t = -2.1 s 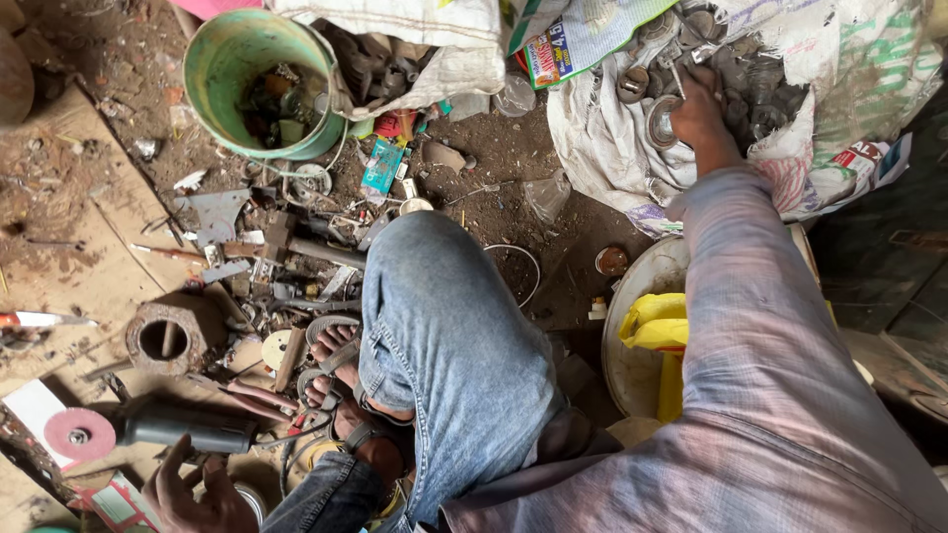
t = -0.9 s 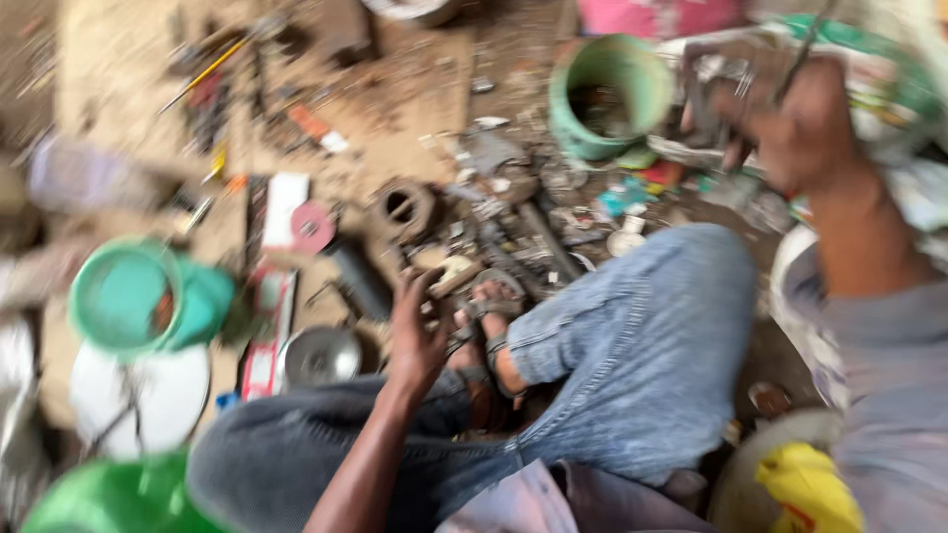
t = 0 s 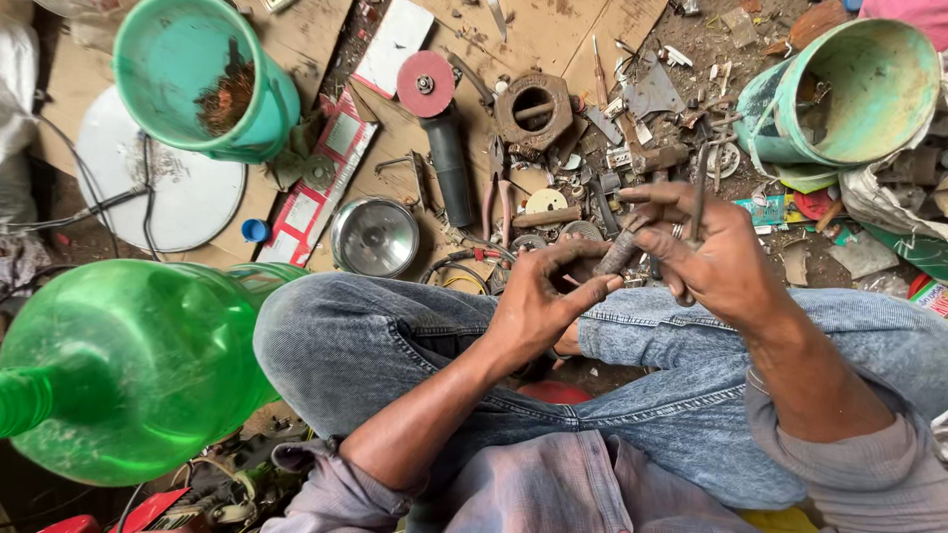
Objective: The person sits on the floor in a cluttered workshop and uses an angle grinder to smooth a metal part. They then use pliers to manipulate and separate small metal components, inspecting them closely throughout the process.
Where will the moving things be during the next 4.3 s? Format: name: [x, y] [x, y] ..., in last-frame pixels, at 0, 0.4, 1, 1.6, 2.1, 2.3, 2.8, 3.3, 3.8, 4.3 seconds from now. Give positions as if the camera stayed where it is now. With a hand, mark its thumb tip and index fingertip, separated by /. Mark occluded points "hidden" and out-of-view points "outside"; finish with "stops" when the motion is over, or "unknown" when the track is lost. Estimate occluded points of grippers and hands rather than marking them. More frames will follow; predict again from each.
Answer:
small dark metal part: [622, 249] [623, 245] [613, 248] [596, 237] [596, 239] [594, 239] [585, 232] [566, 160] [578, 105] [581, 104]
thin metal rod with fitting: [698, 207] [717, 200] [675, 236] [659, 243] [656, 239] [656, 231] [655, 236] [689, 230] [707, 227] [701, 225]
left hand: [616, 288]/[613, 254] [611, 275]/[609, 236] [604, 273]/[604, 235] [589, 249]/[586, 227] [588, 246]/[581, 225] [586, 245]/[580, 227] [591, 249]/[580, 225] [585, 167]/[568, 167] [584, 114]/[561, 106] [587, 111]/[567, 104]
right hand: [636, 238]/[626, 206] [661, 241]/[646, 222] [635, 270]/[623, 240] [620, 276]/[612, 228] [624, 255]/[616, 240] [624, 251]/[615, 241] [629, 247]/[618, 231] unknown

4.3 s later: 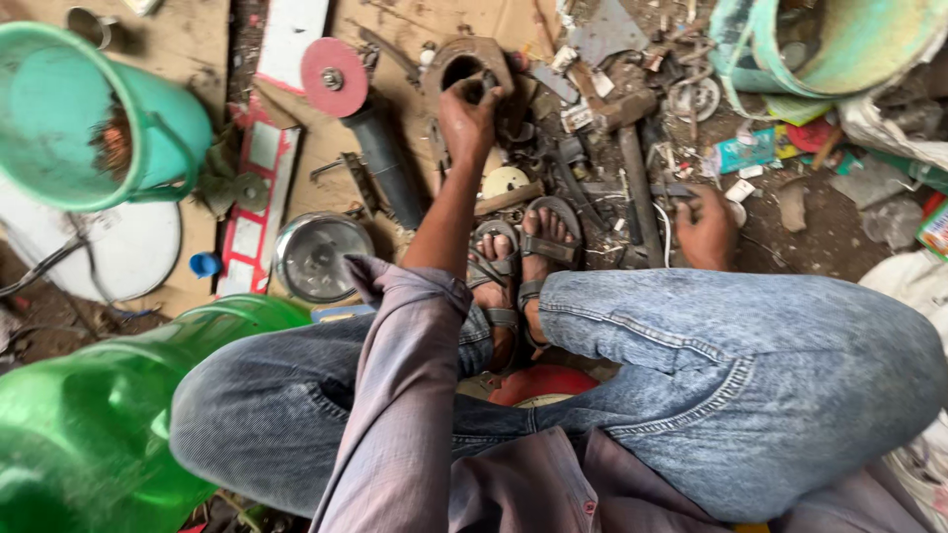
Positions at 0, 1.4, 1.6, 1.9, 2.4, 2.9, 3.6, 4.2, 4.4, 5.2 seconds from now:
angle grinder with red disc: [370, 130] [373, 129] [359, 106] [387, 20] [748, 201] [763, 203] [763, 182] [786, 133] [788, 135] [764, 143]
small dark metal part: [483, 86] [474, 121] stops
thin metal rod with fitting: [652, 190] [642, 239] [642, 239] hidden hidden hidden hidden hidden hidden hidden
left hand: [499, 86]/[478, 80] [415, 191]/[350, 179] [406, 169]/[360, 170] [466, 144]/[438, 133] [653, 411]/[553, 267] [675, 430]/[612, 276] [644, 377]/[630, 267] [645, 384]/[629, 267] [646, 385]/[630, 267] [645, 376]/[625, 263]

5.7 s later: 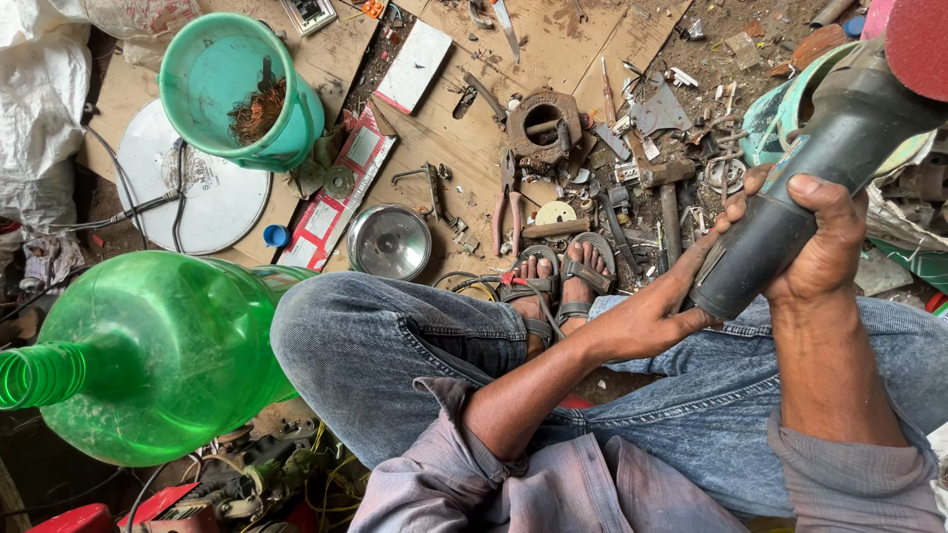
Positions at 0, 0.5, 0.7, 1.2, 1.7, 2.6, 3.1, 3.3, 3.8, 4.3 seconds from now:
angle grinder with red disc: [832, 155] [822, 151] [810, 153] [751, 141] [667, 160] [642, 165] stops
left hand: [717, 317]/[714, 224] [714, 314]/[706, 226] [718, 311]/[720, 233] [566, 189]/[553, 129] [575, 167]/[561, 107] [581, 163]/[570, 107] stops
right hand: [796, 191]/[791, 151] [790, 184]/[787, 147] [771, 180]/[779, 149] [710, 175]/[743, 133] [647, 200]/[676, 165] [628, 197]/[658, 163] stops

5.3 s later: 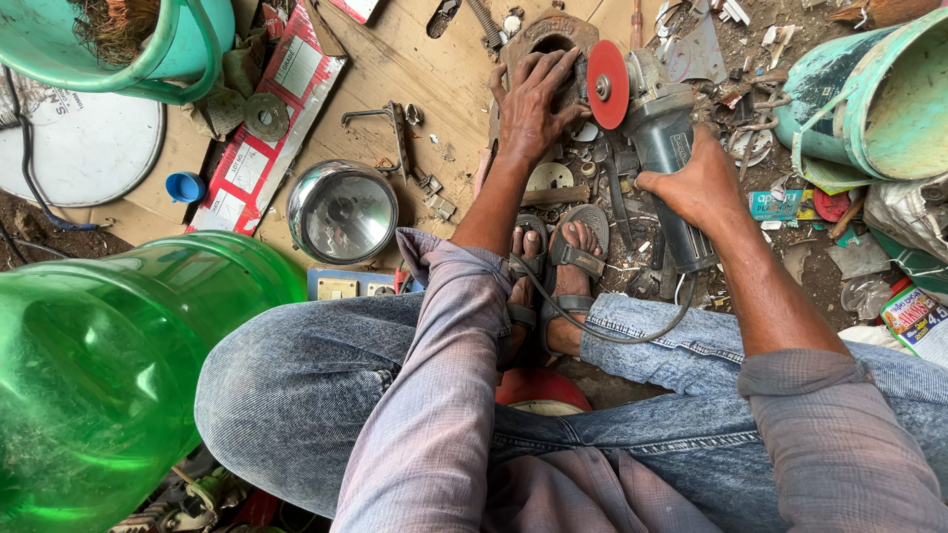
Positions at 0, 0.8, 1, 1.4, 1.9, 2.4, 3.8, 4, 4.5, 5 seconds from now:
angle grinder with red disc: [662, 142] [663, 139] [663, 138] [663, 135] [662, 131] [662, 128] [662, 125] stops
right hand: [642, 183]/[678, 142] [643, 180]/[682, 139] [643, 178]/[685, 136] [643, 176]/[686, 133] [643, 175]/[686, 134] [642, 170]/[688, 129] [640, 167]/[682, 130] [641, 168]/[695, 121] [642, 168]/[682, 131] [640, 165]/[692, 114]

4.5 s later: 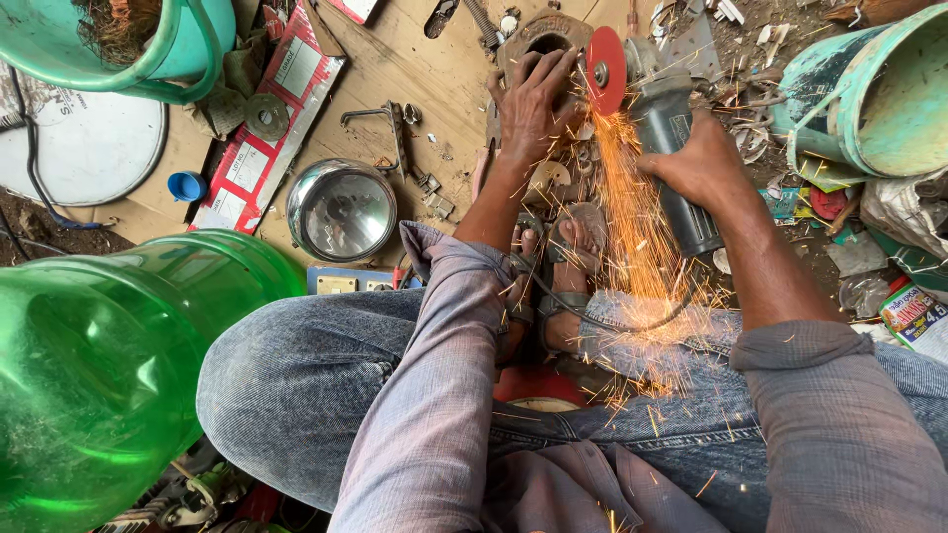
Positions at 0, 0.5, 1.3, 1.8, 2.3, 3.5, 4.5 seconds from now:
angle grinder with red disc: [662, 126] [661, 122] [681, 95] [806, 137] [939, 234] [446, 38] [413, 31]
small dark metal part: [579, 80] [580, 78] [580, 67] [623, 114] [587, 52] stops
left hand: [585, 104]/[573, 41] [581, 113]/[569, 45] [579, 104]/[569, 38] [651, 156]/[658, 108] [712, 381]/[792, 399] [480, 133]/[430, 108] [456, 117]/[395, 85]
right hand: [643, 169]/[683, 132] [641, 166]/[693, 115] [654, 144]/[687, 110] [750, 182]/[779, 135] [874, 279]/[852, 219] [769, 261]/[804, 190] [824, 222]/[873, 162]

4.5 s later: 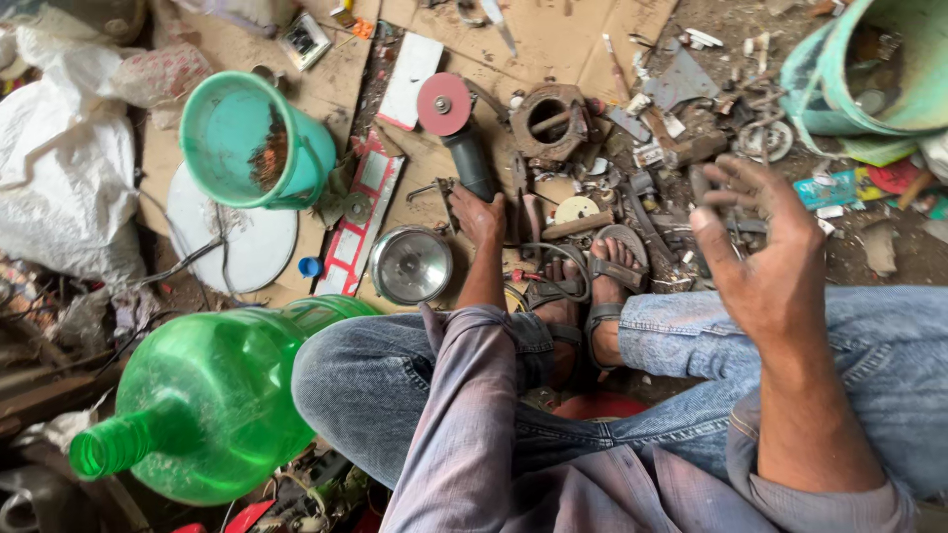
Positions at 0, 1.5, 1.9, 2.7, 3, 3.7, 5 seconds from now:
small dark metal part: [581, 121] [581, 121] [581, 121] [616, 124] [617, 251] [588, 283] [533, 209]
left hand: [501, 195]/[454, 183] [514, 186]/[466, 157] [585, 167]/[546, 109] [632, 174]/[625, 91] [629, 305]/[622, 194] [598, 324]/[591, 241] [524, 244]/[531, 202]
right hand: [699, 211]/[727, 160] [752, 188]/[778, 150] [741, 190]/[766, 155] [711, 193]/[731, 156] [667, 258]/[653, 225] [604, 286]/[605, 261] [571, 195]/[573, 188]

